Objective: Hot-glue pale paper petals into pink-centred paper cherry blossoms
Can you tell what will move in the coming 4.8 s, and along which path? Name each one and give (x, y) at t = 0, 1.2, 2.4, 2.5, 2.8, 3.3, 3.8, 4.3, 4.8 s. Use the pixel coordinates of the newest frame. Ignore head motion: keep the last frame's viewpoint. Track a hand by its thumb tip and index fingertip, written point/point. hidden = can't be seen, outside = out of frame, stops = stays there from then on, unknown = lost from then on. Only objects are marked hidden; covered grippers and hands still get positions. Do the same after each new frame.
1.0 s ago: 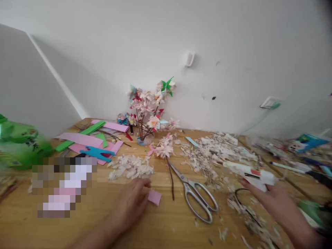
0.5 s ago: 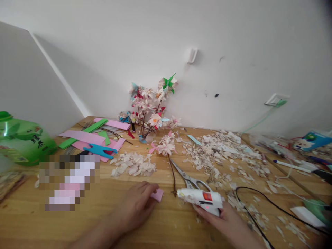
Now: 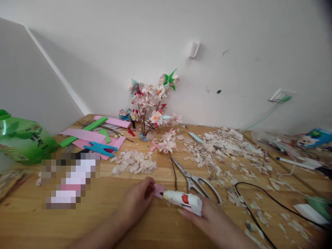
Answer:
white hot glue gun: (186, 201) hidden (184, 194) (181, 193) (175, 193) (177, 192) (185, 193) (212, 182) (216, 172)
small fringed pink paper piece: (159, 191) (157, 189) (159, 190) (158, 190) (157, 188) (158, 189) (159, 190) (160, 185) (157, 177)
left hand: (151, 192)/(155, 188) (152, 191)/(151, 184) (152, 191)/(152, 186) (152, 192)/(152, 186) (153, 191)/(152, 186) (153, 191)/(152, 186) (152, 191)/(152, 186) (152, 185)/(150, 181) (150, 178)/(144, 172)

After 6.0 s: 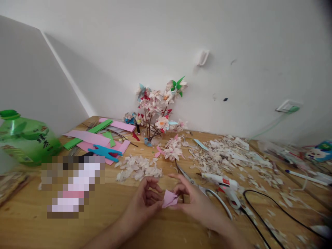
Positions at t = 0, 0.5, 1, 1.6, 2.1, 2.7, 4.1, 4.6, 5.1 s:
small fringed pink paper piece: (170, 199) (167, 197) (168, 204) (167, 205) (167, 204) (164, 202) (160, 197) (162, 197) (159, 192)
left hand: (164, 202)/(157, 185) (166, 204)/(155, 182) (165, 202)/(155, 181) (163, 203)/(155, 184) (162, 198)/(154, 183) (162, 195)/(153, 180) (161, 191)/(149, 177) (161, 190)/(151, 178) (158, 188)/(148, 175)
right hand: (171, 208)/(168, 177) (167, 199)/(169, 182) (166, 199)/(169, 184) (164, 199)/(168, 184) (164, 192)/(172, 183) (165, 188)/(173, 181) (163, 200)/(172, 194) (243, 200)/(247, 206) (232, 198)/(250, 184)

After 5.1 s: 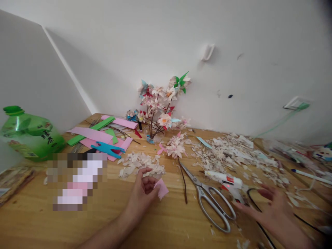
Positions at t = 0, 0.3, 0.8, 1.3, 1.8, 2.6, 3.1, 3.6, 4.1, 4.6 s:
white hot glue gun: (229, 182) (229, 182) (229, 182) (229, 182) (229, 182) (229, 182) (229, 185) (202, 191) (198, 191) (199, 193)
right hand: (236, 196)/(255, 182) (194, 200)/(192, 198) (171, 188)/(165, 189) (186, 183)/(183, 190) (185, 191)/(192, 211) (225, 191)/(227, 184) (214, 188)/(213, 186) (189, 197)/(186, 192) (187, 197)/(185, 191) (189, 199)/(188, 195)

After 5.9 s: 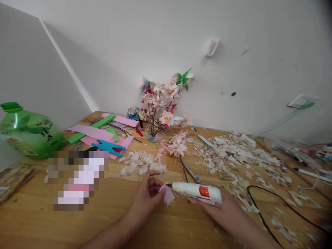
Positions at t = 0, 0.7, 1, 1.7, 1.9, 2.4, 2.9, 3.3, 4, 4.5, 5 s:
white hot glue gun: (202, 194) (219, 202) (239, 184) (228, 176) stops
right hand: (193, 196)/(193, 194) (210, 206)/(208, 200) (225, 186)/(223, 185) (243, 178)/(251, 165) (224, 187)/(224, 182) (173, 193)/(172, 189) (173, 193)/(173, 190) (174, 193)/(172, 192) (175, 193)/(169, 193) (174, 193)/(172, 191) (171, 192)/(177, 188)

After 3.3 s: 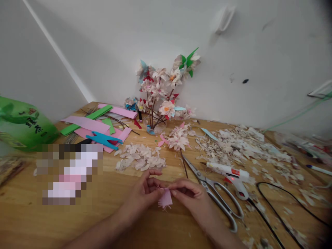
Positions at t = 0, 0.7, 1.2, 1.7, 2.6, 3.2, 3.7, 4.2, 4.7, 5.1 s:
left hand: (167, 189)/(160, 174) (166, 187)/(158, 175) (167, 188)/(157, 175) (168, 192)/(158, 177) (164, 191)/(160, 180) (168, 194)/(158, 179) (169, 193)/(158, 179) (166, 194)/(160, 182) (170, 192)/(157, 176) (171, 193)/(160, 182)
right hand: (172, 190)/(169, 190) (173, 191)/(165, 190) (171, 191)/(169, 189) (168, 190)/(175, 185) (176, 196)/(173, 197) (176, 198)/(173, 189) (173, 194)/(182, 189) (181, 202)/(167, 201) (174, 196)/(175, 190) (173, 194)/(182, 193)

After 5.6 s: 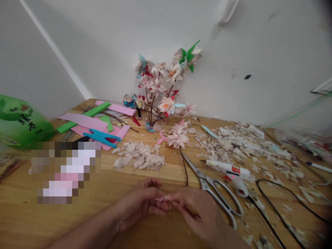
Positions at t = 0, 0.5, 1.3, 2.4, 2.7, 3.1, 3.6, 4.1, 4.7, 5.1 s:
small fringed pink paper piece: (162, 200) (163, 194) (163, 187) (162, 190) (162, 189) (166, 182) (167, 176) (168, 175) (150, 170) (149, 168)
left hand: (163, 195)/(161, 183) (169, 194)/(158, 177) (162, 188)/(154, 169) (164, 191)/(156, 171) (154, 178)/(151, 164) (146, 162)/(140, 162) (153, 170)/(151, 166) (168, 186)/(168, 192) (156, 173)/(158, 181) (155, 172)/(152, 183)
right hand: (180, 202)/(169, 202) (179, 200)/(174, 193) (169, 191)/(183, 186) (167, 193)/(183, 186) (168, 192)/(183, 187) (171, 186)/(184, 184) (173, 180)/(180, 179) (179, 186)/(174, 186) (161, 186)/(149, 181) (186, 184)/(182, 176)

